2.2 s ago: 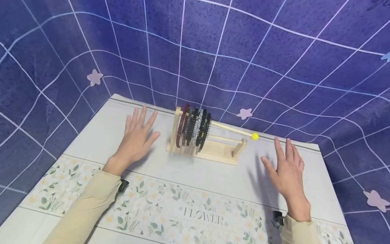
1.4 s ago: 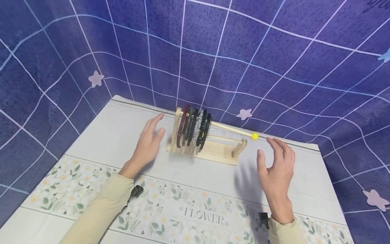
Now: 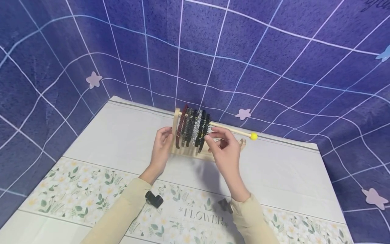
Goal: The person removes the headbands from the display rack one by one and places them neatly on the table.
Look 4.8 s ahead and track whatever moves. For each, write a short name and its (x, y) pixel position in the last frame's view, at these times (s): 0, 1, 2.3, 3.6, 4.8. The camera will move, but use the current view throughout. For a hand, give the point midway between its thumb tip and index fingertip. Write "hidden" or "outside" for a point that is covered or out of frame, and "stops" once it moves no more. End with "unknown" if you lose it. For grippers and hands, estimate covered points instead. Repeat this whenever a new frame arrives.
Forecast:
black toothed headband: (205, 132) (209, 131) (224, 122) (247, 121) (265, 124)
right hand: (204, 132) (206, 127) (226, 120) (251, 121) (273, 125)

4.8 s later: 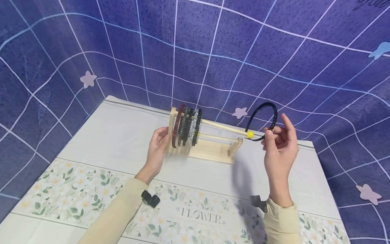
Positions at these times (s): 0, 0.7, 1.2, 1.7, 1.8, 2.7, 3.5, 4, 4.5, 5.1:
black toothed headband: (261, 122) (267, 132) (269, 135) (269, 137) (267, 139) (257, 147) (250, 151) stops
right hand: (269, 123) (272, 133) (271, 140) (270, 147) (268, 149) (258, 162) (253, 165) stops

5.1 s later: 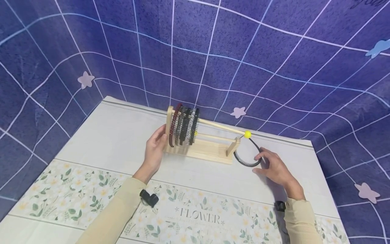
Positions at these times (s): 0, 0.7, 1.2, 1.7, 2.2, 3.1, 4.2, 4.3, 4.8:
right hand: (251, 165) (263, 148) (258, 137) (229, 137) (203, 138) (187, 136) (191, 136) (191, 136) (197, 135)

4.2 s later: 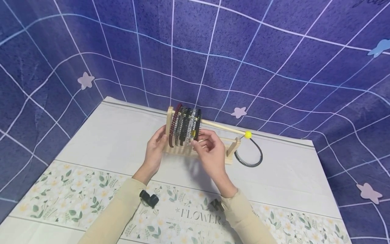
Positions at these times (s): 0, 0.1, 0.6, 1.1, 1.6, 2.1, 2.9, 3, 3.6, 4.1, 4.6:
black braided toothed headband: (197, 125) (198, 125) (201, 125) (206, 125) (210, 125) (216, 124) (222, 123) (222, 123) (229, 123) (237, 123) (245, 123)
right hand: (191, 137) (192, 137) (198, 135) (206, 134) (211, 132) (218, 129) (224, 128) (225, 128) (232, 129) (241, 129) (250, 129)

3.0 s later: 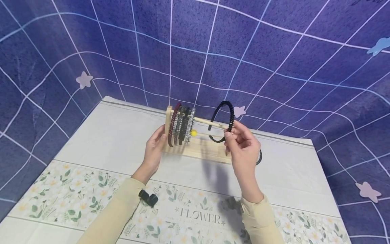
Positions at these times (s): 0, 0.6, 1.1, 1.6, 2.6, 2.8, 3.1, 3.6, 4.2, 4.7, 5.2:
black braided toothed headband: (221, 122) (228, 122) (236, 123) (244, 122) (257, 125) (261, 126) (265, 131) (269, 141) (276, 146) (283, 146) (278, 152)
right hand: (224, 127) (231, 128) (240, 128) (249, 129) (264, 132) (265, 135) (269, 139) (272, 145) (277, 151) (285, 155) (283, 162)

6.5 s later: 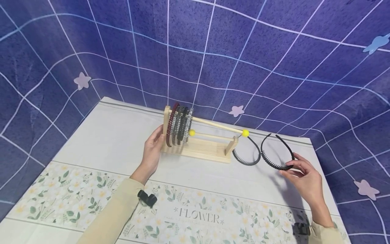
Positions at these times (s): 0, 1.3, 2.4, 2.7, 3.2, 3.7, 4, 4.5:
right hand: (281, 169) (279, 170) (277, 171) (278, 169) (281, 162) (278, 157) (274, 156) (262, 155)

